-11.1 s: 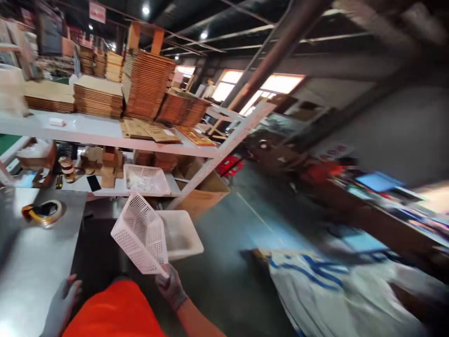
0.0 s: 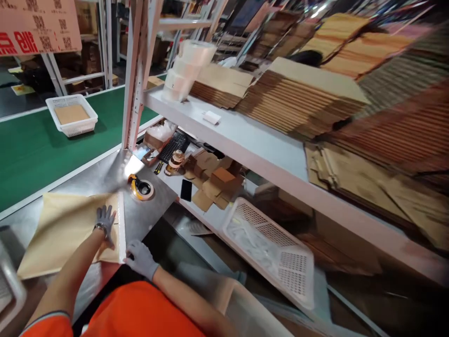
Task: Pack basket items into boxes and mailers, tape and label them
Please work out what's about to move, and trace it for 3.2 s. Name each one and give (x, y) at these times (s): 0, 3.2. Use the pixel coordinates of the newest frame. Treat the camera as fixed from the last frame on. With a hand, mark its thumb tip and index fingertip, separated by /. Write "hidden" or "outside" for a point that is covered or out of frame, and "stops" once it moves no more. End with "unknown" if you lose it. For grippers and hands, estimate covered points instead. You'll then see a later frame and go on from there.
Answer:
right hand: (124, 261)/(126, 256) (117, 216)/(114, 204)

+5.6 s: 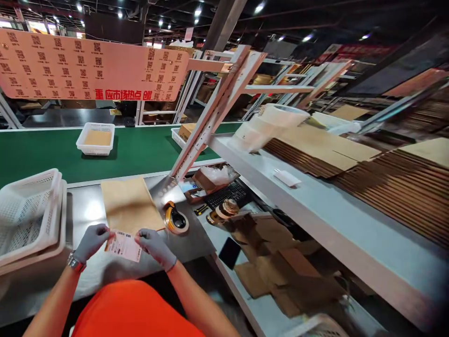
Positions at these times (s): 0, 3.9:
left hand: (114, 232)/(109, 238) (84, 266)/(85, 262)
right hand: (132, 238)/(137, 242) (125, 227)/(128, 214)

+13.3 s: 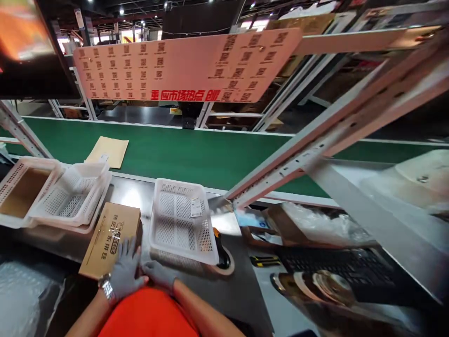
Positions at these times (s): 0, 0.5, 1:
left hand: (143, 277)/(139, 247) (115, 253)/(114, 237) (127, 239)/(122, 229)
right hand: (136, 267)/(145, 274) (197, 210)/(206, 208) unknown

